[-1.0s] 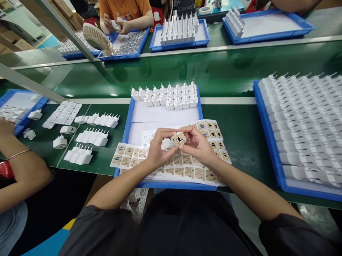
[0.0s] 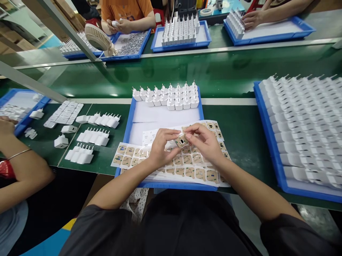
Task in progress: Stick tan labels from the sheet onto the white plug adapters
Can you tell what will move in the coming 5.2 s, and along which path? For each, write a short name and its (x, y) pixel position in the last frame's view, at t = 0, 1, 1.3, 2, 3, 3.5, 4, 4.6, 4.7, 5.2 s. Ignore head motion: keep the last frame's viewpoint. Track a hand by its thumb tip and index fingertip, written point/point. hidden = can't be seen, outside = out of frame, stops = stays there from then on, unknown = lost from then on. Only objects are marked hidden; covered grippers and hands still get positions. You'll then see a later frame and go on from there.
white plug adapter: (180, 140) (159, 117) (138, 104) (92, 157) stops
tan label: hidden hidden hidden hidden hidden (179, 137) (179, 137) (178, 143) stops
partly used sheet of tan labels: (183, 133) (183, 133) (183, 133) (183, 133) (175, 137) (173, 141) (174, 134) (177, 132) stops
left hand: (183, 146)/(179, 137) (160, 121)/(156, 112) (139, 113)/(130, 103) (93, 162)/(87, 157) (170, 140)/(170, 135) (174, 142)/(173, 133) (166, 135)/(167, 128) (154, 107)/(150, 93) (153, 107)/(152, 94) (152, 110)/(149, 102)
right hand: (187, 136)/(185, 133) (129, 201)/(128, 198) (138, 194)/(136, 190) (143, 191)/(142, 191) (185, 149)/(179, 148) (180, 144)/(176, 143) (186, 136)/(186, 137) (182, 141)/(183, 141) stops

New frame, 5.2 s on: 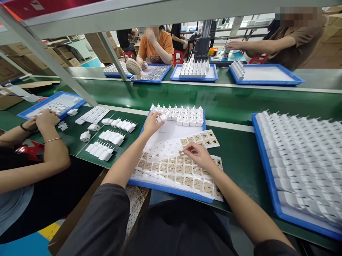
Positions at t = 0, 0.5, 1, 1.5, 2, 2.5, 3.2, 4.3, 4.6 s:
white plug adapter: (161, 118) (179, 138) (183, 146) (184, 142) (182, 145) (183, 145) (184, 148) stops
tan label: (182, 153) (185, 149) (186, 152) (184, 154) (183, 156) (184, 154) (187, 148) stops
left hand: (164, 122)/(162, 116) (180, 144)/(179, 134) (185, 153)/(185, 140) (183, 148)/(186, 138) (185, 151)/(187, 139) (184, 152)/(185, 138) (182, 153)/(189, 141) stops
right hand: (186, 151)/(185, 151) (189, 149)/(190, 149) (190, 150)/(191, 150) (188, 152)/(188, 152) (186, 155)/(188, 155) (188, 154)/(191, 154) (191, 147)/(194, 145) stops

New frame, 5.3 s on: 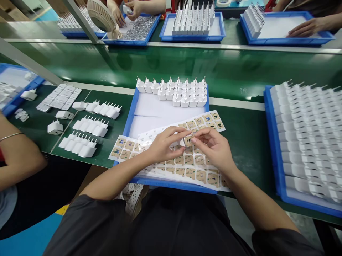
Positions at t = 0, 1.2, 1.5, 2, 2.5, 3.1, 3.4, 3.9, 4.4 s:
white plug adapter: (186, 141) (187, 142) (187, 141) (187, 145) (186, 146) (187, 141) (187, 144) (167, 119) (160, 111)
left hand: (184, 146)/(194, 133) (184, 146)/(195, 133) (187, 147)/(191, 134) (190, 148)/(190, 140) (188, 147)/(189, 142) (187, 147)/(187, 136) (186, 149)/(189, 140) (168, 126)/(166, 111) (163, 118)/(161, 105)
right hand: (193, 139)/(195, 137) (192, 139)/(192, 134) (187, 149)/(189, 135) (190, 143)/(189, 140) (192, 143)/(189, 140) (187, 145)/(188, 135) (196, 140)/(192, 138) (152, 212)/(150, 218) (127, 187)/(126, 184)

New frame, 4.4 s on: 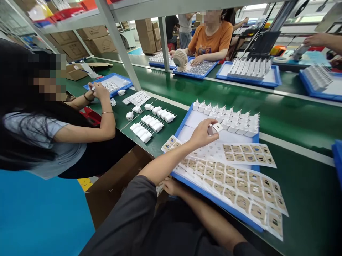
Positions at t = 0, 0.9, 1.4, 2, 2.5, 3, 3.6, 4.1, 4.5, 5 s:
white plug adapter: (216, 128) (153, 142) (149, 138) stops
partly used sheet of tan labels: (224, 152) (224, 152) (224, 152) (224, 152) (223, 161) (232, 162) (235, 162) (227, 156) stops
left hand: (217, 135)/(218, 124) (154, 145)/(151, 139) (151, 141)/(149, 136) (220, 149)/(216, 140) (223, 156)/(223, 153) (237, 156)/(230, 162) (240, 159)/(234, 162) (223, 148)/(220, 149) (215, 132)/(216, 119) (209, 122)/(212, 117)
right hand: (157, 183)/(156, 180) (161, 185)/(161, 183) (161, 185)/(160, 182) (229, 236)/(223, 231) (256, 182)/(248, 176) (239, 163)/(235, 156) (241, 165)/(239, 159) (252, 161)/(250, 161) (245, 160)/(242, 161) (244, 161)/(240, 162)

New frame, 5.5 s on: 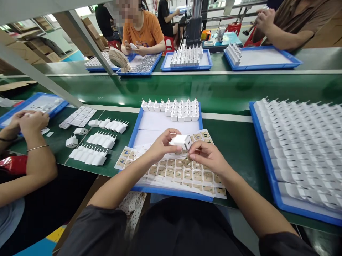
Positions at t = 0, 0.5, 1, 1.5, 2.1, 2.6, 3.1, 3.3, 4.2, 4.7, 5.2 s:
white plug adapter: (181, 142) (182, 145) (180, 145) (182, 145) (181, 145) (184, 148) stops
tan label: (186, 160) (185, 158) (183, 160) (185, 159) (185, 157) (186, 147) stops
left hand: (181, 147)/(178, 135) (182, 153)/(186, 135) (184, 156)/(185, 136) (181, 152)/(182, 134) (183, 152)/(183, 137) (183, 154)/(188, 140) stops
right hand: (190, 154)/(190, 154) (188, 157)/(190, 155) (187, 157)/(188, 155) (190, 157)/(191, 155) (189, 153)/(191, 152) (190, 146)/(192, 144) (189, 147)/(191, 145) stops

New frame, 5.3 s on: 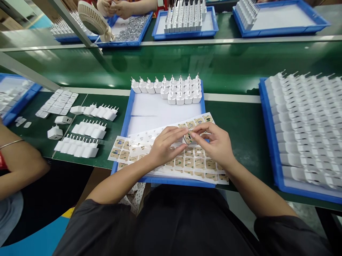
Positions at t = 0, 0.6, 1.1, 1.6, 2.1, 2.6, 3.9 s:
left hand: (187, 144)/(193, 130) (187, 144)/(191, 131) (187, 144)/(187, 131) (189, 146)/(188, 136) (190, 148)/(187, 137) (188, 147)/(189, 140) (189, 147)/(188, 135)
right hand: (192, 135)/(192, 132) (194, 136)/(194, 132) (191, 137)/(191, 131) (186, 141)/(189, 134) (191, 138)/(189, 136) (190, 140)/(191, 138) (192, 138)/(189, 138)

